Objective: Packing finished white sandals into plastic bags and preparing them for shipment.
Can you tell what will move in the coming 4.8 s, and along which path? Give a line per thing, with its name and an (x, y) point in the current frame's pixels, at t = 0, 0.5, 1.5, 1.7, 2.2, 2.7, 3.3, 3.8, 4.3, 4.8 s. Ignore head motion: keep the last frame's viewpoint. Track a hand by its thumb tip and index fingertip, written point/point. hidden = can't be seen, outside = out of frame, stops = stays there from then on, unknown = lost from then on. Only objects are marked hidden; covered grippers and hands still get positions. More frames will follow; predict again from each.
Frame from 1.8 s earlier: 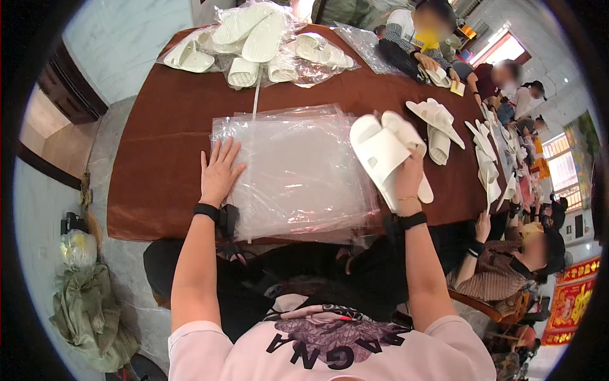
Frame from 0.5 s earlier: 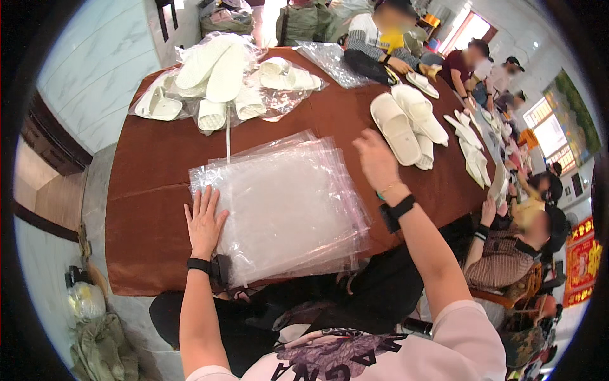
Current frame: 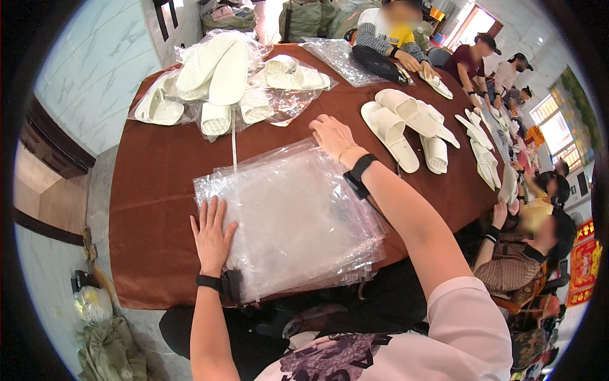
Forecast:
white slide sandal: (389, 135) (389, 126) (405, 143) (334, 234) (315, 259) stops
white slide sandal: (407, 110) (407, 110) (342, 156) (292, 196) (289, 216) (285, 218) (287, 214) (288, 210) (285, 212) (284, 214)
teal-handled scissors: hidden (405, 193) (405, 193) (405, 193) (396, 187) (401, 194) (324, 265) (310, 254) (303, 253) (321, 241)
left hand: (235, 224)/(222, 201) (232, 223)/(219, 201) (211, 212)/(212, 203) (215, 225)/(218, 218) (258, 259)/(271, 251) (269, 266)/(267, 263) (261, 254)/(260, 253) (260, 251)/(267, 248) (267, 250)/(265, 248) (264, 247)/(262, 245)
right hand: (316, 134)/(316, 131) (394, 133)/(392, 119) (429, 127)/(427, 127) (366, 216)/(365, 218) (395, 185)/(395, 172) (404, 185)/(388, 182) (332, 257)/(314, 243) (323, 257)/(310, 240) (316, 255)/(300, 240) (326, 248)/(311, 231)

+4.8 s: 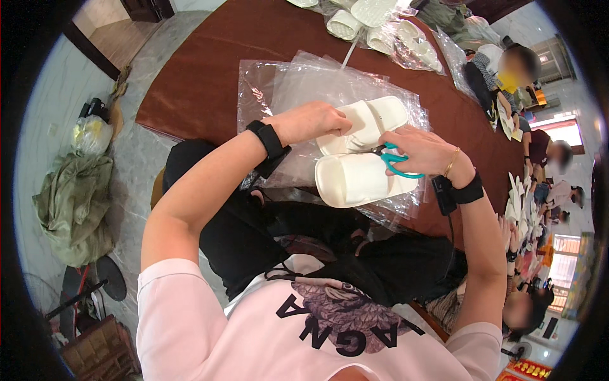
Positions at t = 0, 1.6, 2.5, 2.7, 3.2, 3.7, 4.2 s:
white slide sandal: (364, 179) (364, 179) (407, 141) (403, 153) (455, 180) (491, 173) (491, 173)
white slide sandal: (364, 124) (355, 122) (348, 130) (345, 117) (452, 139) (494, 164) (494, 164)
teal-handled scissors: (392, 158) (446, 164) stops
white textured slide sandal: (430, 53) (430, 53) (430, 53) (430, 53) (430, 53) (430, 53) (439, 65)
clear plastic bag: (417, 46) (417, 46) (417, 46) (417, 46) (417, 46) (417, 46) (431, 52)
left hand: (338, 133)/(337, 131) (154, 209)/(146, 209) (329, 134)/(322, 122) (310, 108)/(314, 89) (359, 93)/(362, 93) (383, 63)/(385, 62) (425, 32)/(427, 21)
right hand: (391, 167)/(386, 147) (408, 151)/(406, 153) (426, 158)/(419, 160) (431, 177)/(418, 175) (478, 197)/(477, 186) (461, 186)/(465, 177) (451, 186)/(454, 181)

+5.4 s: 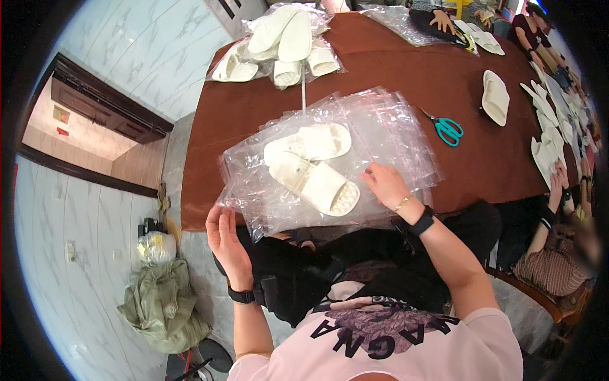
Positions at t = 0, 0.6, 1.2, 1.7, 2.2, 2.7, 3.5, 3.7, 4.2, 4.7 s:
white textured slide sandal: (312, 143) (312, 143) (312, 143) (312, 143) (328, 146) (333, 148) (321, 157) (295, 166) (222, 136) (338, 148)
white textured slide sandal: (316, 183) (316, 183) (316, 183) (316, 183) (340, 188) (341, 188) (337, 202) (310, 208) (268, 171) (370, 173)
clear plastic bag: (300, 176) (308, 182) (313, 180) (311, 181) (321, 183) (319, 181) (313, 185) (334, 169) (328, 167) (324, 160)
left hand: (221, 217)/(219, 207) (230, 227)/(231, 219) (265, 199)/(256, 184) (274, 221)/(280, 194) (325, 172)/(321, 156) (324, 168)/(326, 162) (308, 187)/(313, 173) (279, 190)/(284, 176) (226, 174)/(220, 157) (342, 180)/(347, 165)
right hand: (363, 175)/(369, 178) (383, 168)/(379, 152) (377, 174)/(375, 152) (374, 176)/(372, 156) (373, 176)/(370, 156) (375, 173)/(370, 156) (370, 151)/(370, 155) (388, 138)/(389, 145) (380, 139)/(387, 140) (446, 143)/(443, 129)

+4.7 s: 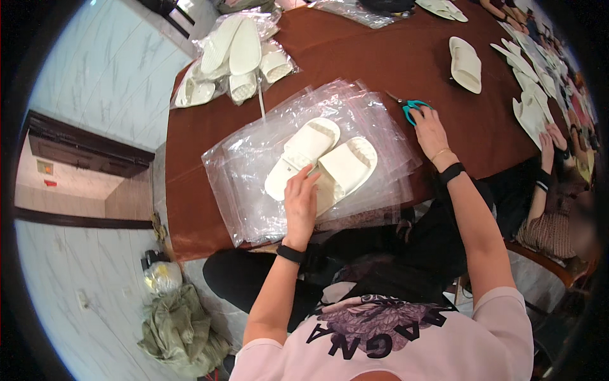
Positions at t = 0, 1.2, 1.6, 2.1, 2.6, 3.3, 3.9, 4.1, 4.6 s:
teal-handled scissors: (411, 109) (349, 209) (339, 206) (378, 188) (407, 135) stops
white textured slide sandal: (304, 152) (304, 152) (304, 152) (304, 152) (304, 152) (304, 152) (313, 156) (319, 145) (358, 139)
white textured slide sandal: (343, 171) (343, 171) (343, 171) (343, 171) (343, 171) (335, 179) (334, 199) (351, 198) (372, 206)
thin plastic tie: hidden hidden (316, 180) (233, 226) (178, 258) hidden hidden hidden hidden
left hand: (313, 186)/(314, 171) (314, 180)/(315, 173) (311, 188)/(308, 186) (247, 200)/(248, 197) (163, 315)/(162, 311) (228, 299)/(222, 301) (286, 211)/(281, 197) (298, 214)/(284, 200) (326, 216)/(314, 199)
right hand: (419, 123)/(414, 109) (367, 194)/(338, 203) (343, 195)/(330, 200) (374, 189)/(370, 172) (409, 134)/(404, 117) (332, 162)/(317, 153) (334, 168)/(317, 162) (366, 173)/(336, 162) (386, 188)/(378, 183)

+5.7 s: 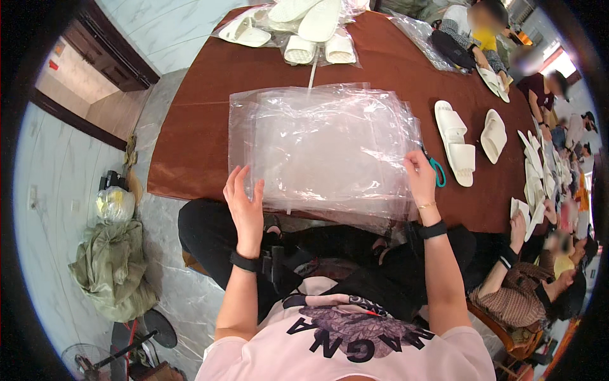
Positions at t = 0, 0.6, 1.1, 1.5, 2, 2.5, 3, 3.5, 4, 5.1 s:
clear plastic bag: (328, 148) (412, 94) (380, 115) (324, 139) (324, 150) (328, 156) stops
left hand: (261, 181)/(250, 167) (302, 90)/(288, 53) (239, 44)/(251, 43) (230, 167)/(237, 163) (245, 185)/(243, 184) (243, 189)/(242, 185) (248, 189)/(240, 172) (273, 160)/(271, 138) (270, 162)/(266, 140) (303, 48)/(302, 33)
right hand: (405, 163)/(408, 158) (478, 150)/(476, 140) (527, 146)/(519, 128) (432, 185)/(419, 185) (388, 189)/(388, 186) (402, 184)/(398, 184) (397, 188)/(396, 187) (395, 177)/(397, 168) (395, 210)/(395, 187) (405, 287)/(392, 278)

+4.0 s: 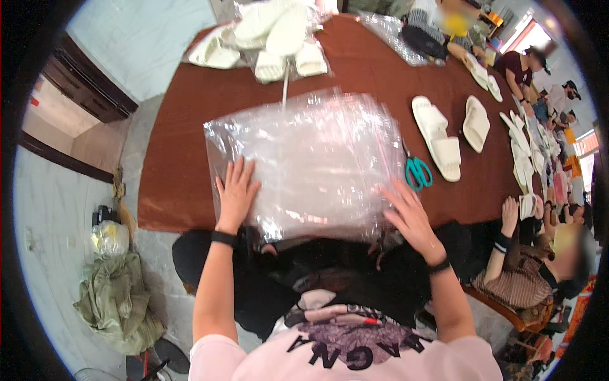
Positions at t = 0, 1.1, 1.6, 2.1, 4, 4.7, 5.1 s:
white slide sandal with patterned sole: (288, 31) (288, 31) (300, 15) (305, 56) (336, 132) stops
white slide sandal with patterned sole: (261, 20) (261, 20) (284, 5) (314, 17) (387, 109) (387, 109) (385, 100)
clear plastic bag: (276, 23) (276, 23) (295, 11) (302, 26) (329, 203) (312, 181) (320, 182)
left hand: (255, 184)/(249, 162) (274, 62)/(272, 46) (273, 16)/(270, 14) outside (245, 160)/(251, 160) (235, 147)/(233, 136) (255, 162)/(253, 148)
right hand: (386, 217)/(383, 194) (405, 292)/(392, 284) (405, 292)/(394, 285) (399, 299)/(389, 292) (392, 223)/(397, 198) (354, 210)/(357, 188) (385, 131)/(384, 134)

